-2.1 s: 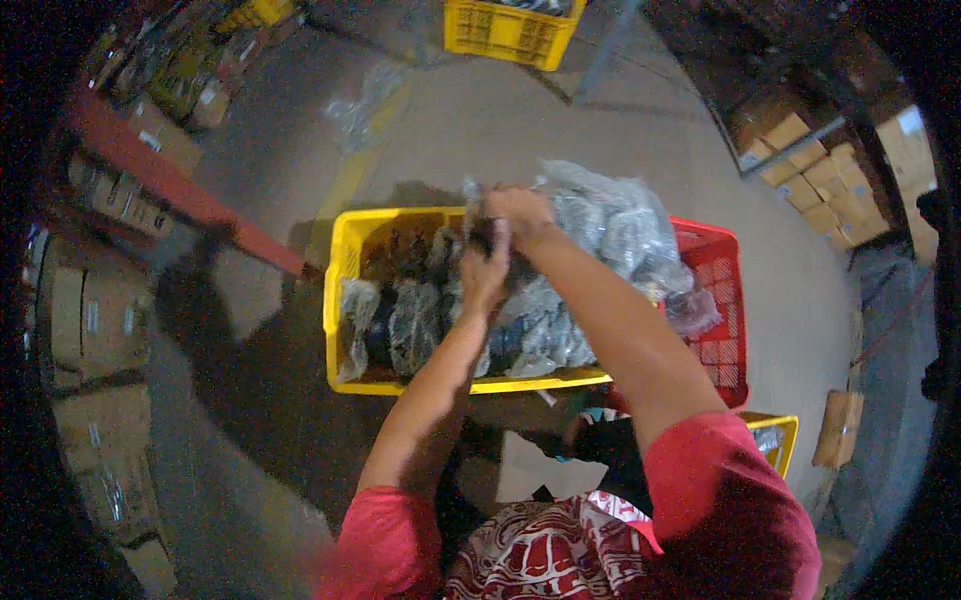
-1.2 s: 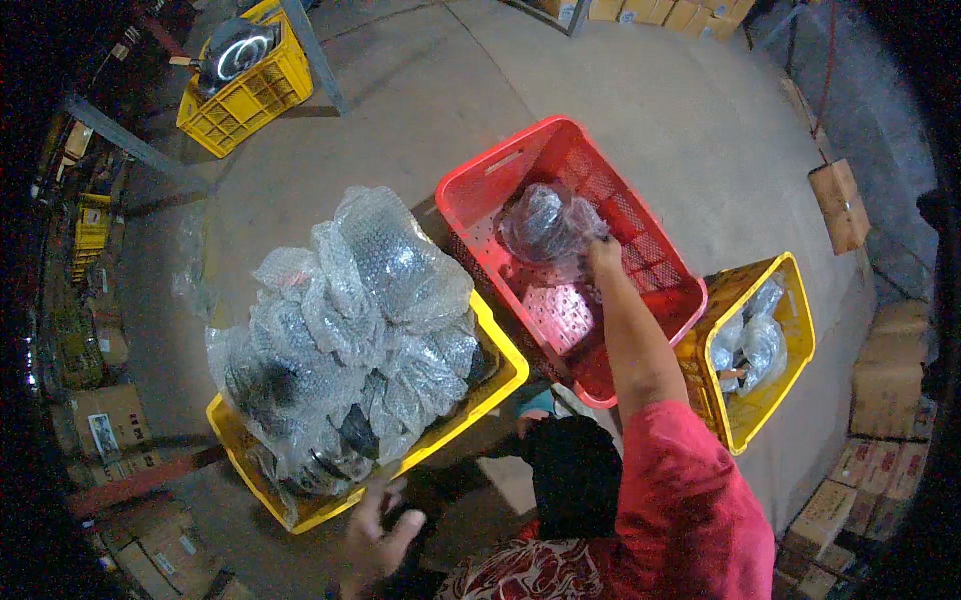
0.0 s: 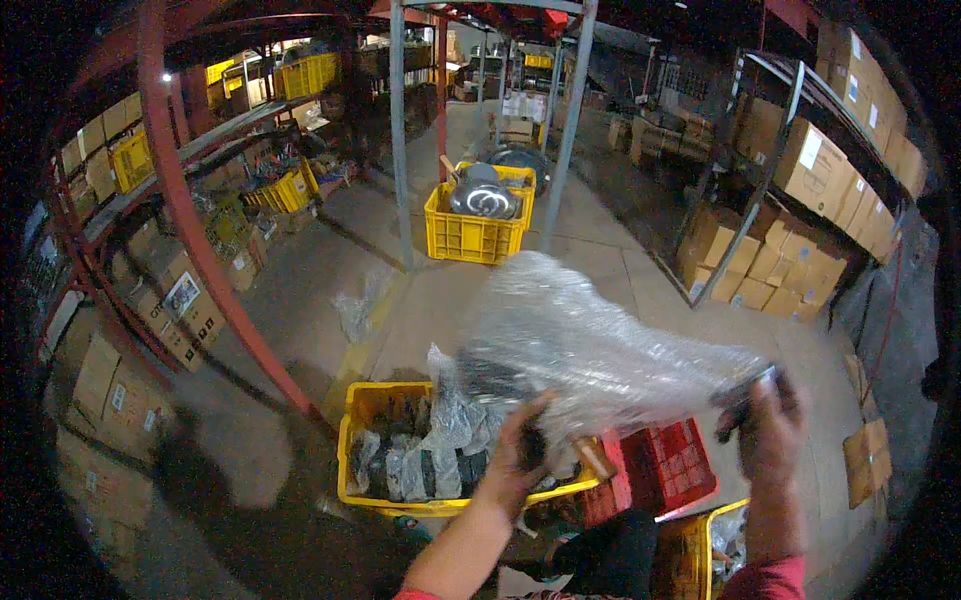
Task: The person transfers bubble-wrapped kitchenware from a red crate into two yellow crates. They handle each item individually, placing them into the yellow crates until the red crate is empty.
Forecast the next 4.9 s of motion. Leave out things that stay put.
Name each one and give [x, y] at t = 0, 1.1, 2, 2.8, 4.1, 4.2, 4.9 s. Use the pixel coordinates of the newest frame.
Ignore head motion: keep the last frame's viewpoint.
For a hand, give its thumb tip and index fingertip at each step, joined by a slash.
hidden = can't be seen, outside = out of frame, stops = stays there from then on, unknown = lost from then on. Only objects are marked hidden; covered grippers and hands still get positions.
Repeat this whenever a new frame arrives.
bubble-wrapped pan with wooden handle: [563, 348] [422, 327] [376, 379] [430, 311] [369, 376] [375, 372] [447, 353]
left hand: [542, 416]/[553, 395] [432, 409]/[417, 390] [412, 429]/[403, 405] [448, 440]/[446, 427] [421, 412]/[416, 404] [429, 416]/[423, 405] [464, 441]/[479, 434]
right hand: [750, 379]/[736, 383] [495, 380]/[500, 372] [483, 407]/[479, 397] [473, 389]/[463, 371] [440, 468]/[441, 428] [439, 468]/[440, 431] [473, 473]/[469, 459]

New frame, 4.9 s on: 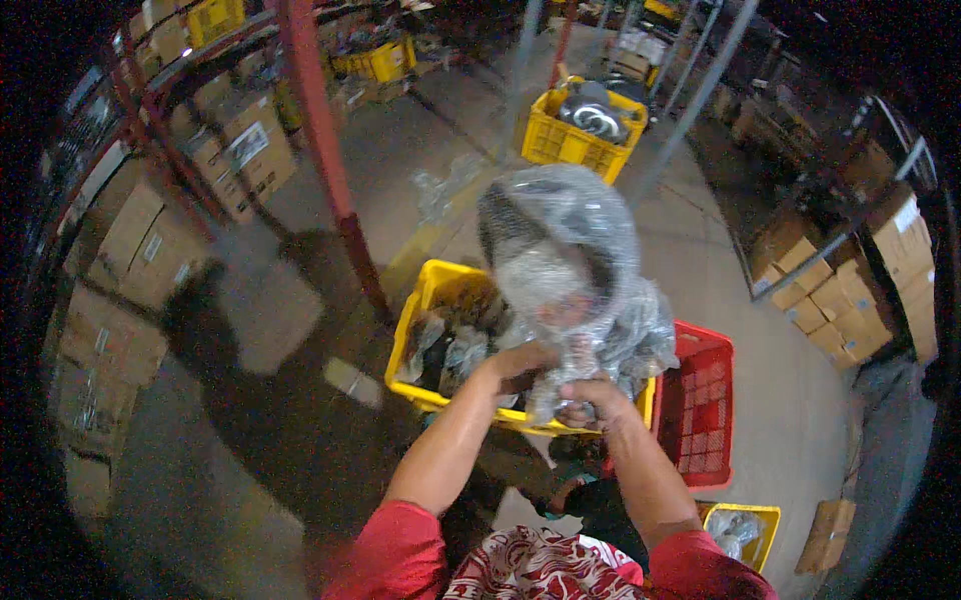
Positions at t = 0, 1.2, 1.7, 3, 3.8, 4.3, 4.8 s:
bubble-wrapped pan with wooden handle: [559, 255] [447, 249] [506, 306] [525, 298] stops
left hand: [565, 353]/[571, 349] [492, 305]/[482, 294] [499, 341]/[491, 339] [511, 272]/[487, 260] [460, 418]/[457, 387] [466, 422]/[457, 383] [454, 424]/[439, 376]
right hand: [564, 390]/[558, 374] [561, 327]/[564, 303] [681, 380]/[685, 371] [669, 357]/[685, 350] [610, 524]/[618, 521] [602, 538]/[612, 534] [571, 572]/[581, 569]

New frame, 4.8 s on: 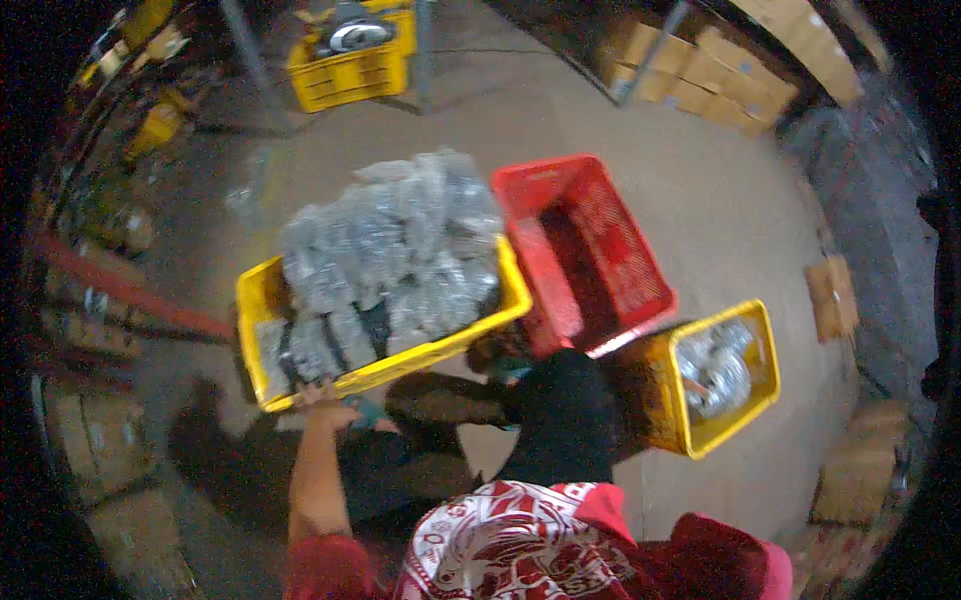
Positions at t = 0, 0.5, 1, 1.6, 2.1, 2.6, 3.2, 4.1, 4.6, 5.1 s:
red plastic crate: [583, 258] [583, 258] [581, 255] [570, 161] stops
small yellow plastic crate: [709, 378] [709, 378] [709, 378] [707, 373] [705, 375] [698, 358] stops
bubble-wrapped pan with wooden handle: [727, 378] [727, 378] [727, 378] [727, 378] [727, 378] [706, 385] [719, 388] [439, 74] [330, 176] [305, 122]
left hand: [364, 413]/[326, 379] [358, 421]/[316, 374] [359, 421]/[318, 375] [358, 424]/[317, 378] [356, 436]/[318, 380] [361, 443]/[321, 391] [365, 439]/[325, 393] [475, 354]/[472, 316] [422, 235]/[414, 217] [401, 234]/[369, 198]
right hand: [599, 474]/[609, 462] [593, 487]/[603, 474] [588, 347]/[575, 357] [648, 356]/[668, 347] [642, 401]/[655, 393] [678, 404]/[701, 398] [694, 400]/[692, 395] [524, 224]/[506, 213] [448, 294]/[433, 282] [446, 304]/[431, 313]

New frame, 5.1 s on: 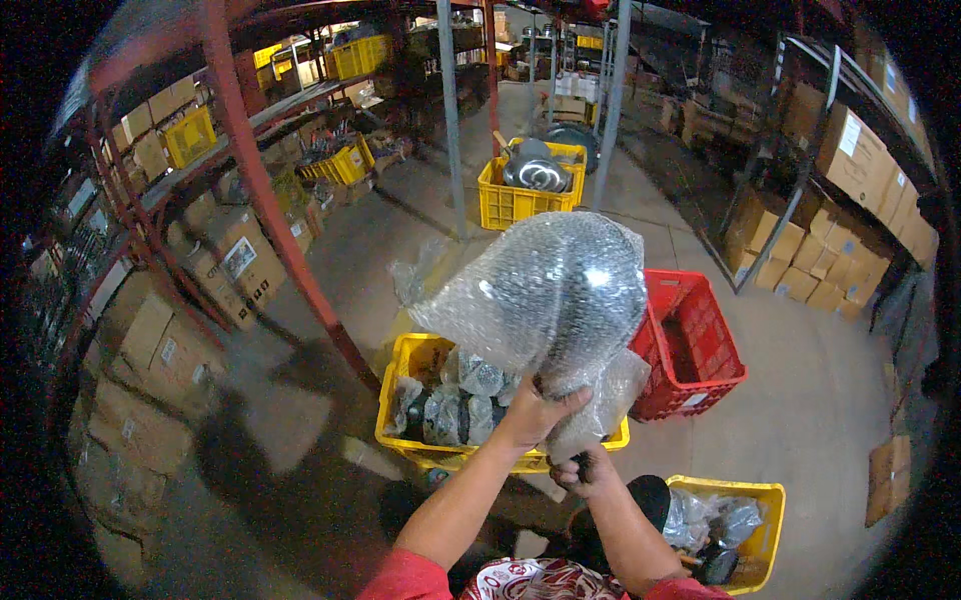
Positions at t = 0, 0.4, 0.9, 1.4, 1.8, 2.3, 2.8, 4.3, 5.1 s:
bubble-wrapped pan with wooden handle: [553, 297] [519, 299] [394, 331] [443, 360] [443, 360] [447, 346] stops
small black pan: hidden hidden hidden hidden hidden hidden hidden [630, 572] [670, 571]
left hand: [581, 389]/[564, 354] [569, 407]/[566, 382] [441, 376]/[425, 360] [455, 392]/[448, 386] [462, 406]/[449, 392] [443, 337]/[438, 338] [442, 333]/[437, 340] [460, 462]/[452, 447] [478, 462]/[478, 450]
right hand: [577, 433]/[561, 433] [593, 425]/[576, 431] [551, 414]/[554, 410] [608, 439]/[628, 407] [600, 443]/[619, 413] [597, 440]/[621, 407] [594, 447]/[619, 411] [661, 556]/[663, 559] [697, 528]/[697, 533]

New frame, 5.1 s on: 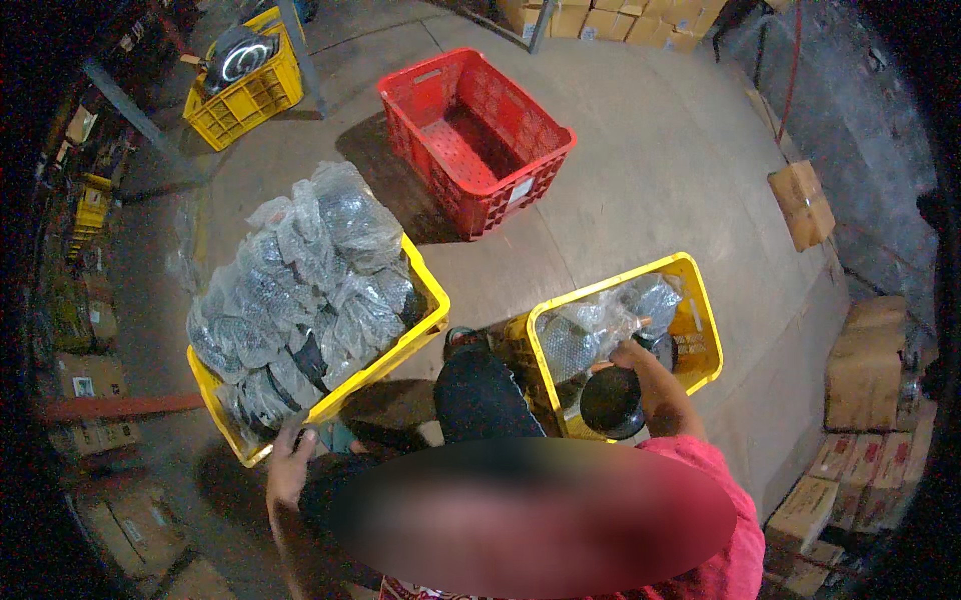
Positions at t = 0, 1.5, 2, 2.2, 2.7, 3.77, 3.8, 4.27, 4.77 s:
small black pan: [611, 400] [166, 362] [233, 337] [238, 328] [244, 328] [201, 356] stops
bubble-wrapped pan: [571, 339] hidden hidden hidden hidden [554, 349] [554, 348] [552, 351] [596, 349]
left hand: [310, 434]/[306, 416] [124, 375]/[140, 376] [193, 328]/[202, 334] [203, 311]/[206, 318] [211, 301]/[218, 308] [218, 450]/[225, 439] [220, 452]/[226, 440] [237, 463]/[236, 447] [237, 434]/[238, 420]
right hand: [616, 339]/[620, 342] [448, 176]/[453, 175] [421, 185]/[415, 200] [406, 181]/[398, 198] [398, 184]/[396, 196] [592, 354]/[568, 359] [590, 352]/[567, 355] [584, 342]/[573, 348] [641, 350]/[627, 346]

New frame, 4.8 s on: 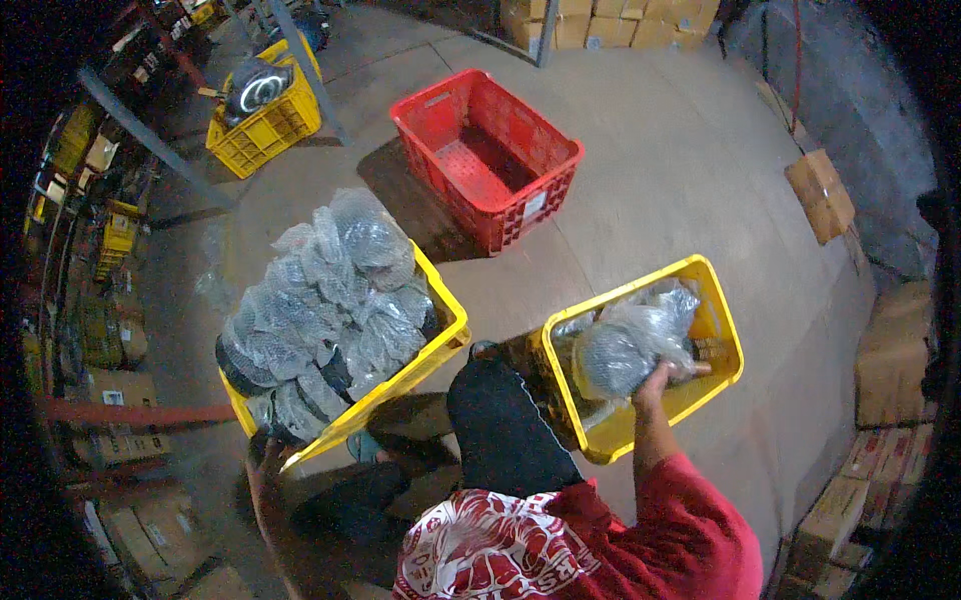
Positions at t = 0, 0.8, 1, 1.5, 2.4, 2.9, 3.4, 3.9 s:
bubble-wrapped pan: [620, 354] [109, 452] [123, 431] [216, 374] [224, 361] [223, 377] stops
left hand: [270, 438]/[270, 427] [160, 451]/[133, 447] [135, 423]/[146, 404] [216, 352]/[230, 356] [237, 333]/[246, 346] [216, 448]/[226, 441] [240, 503]/[247, 492] [256, 512]/[254, 500]
right hand: [665, 353]/[651, 350] [188, 329]/[207, 370] [272, 248]/[297, 246] [399, 202]/[421, 188] [396, 206]/[418, 184] [625, 315]/[628, 318] [576, 344]/[580, 343] [596, 331]/[593, 338]

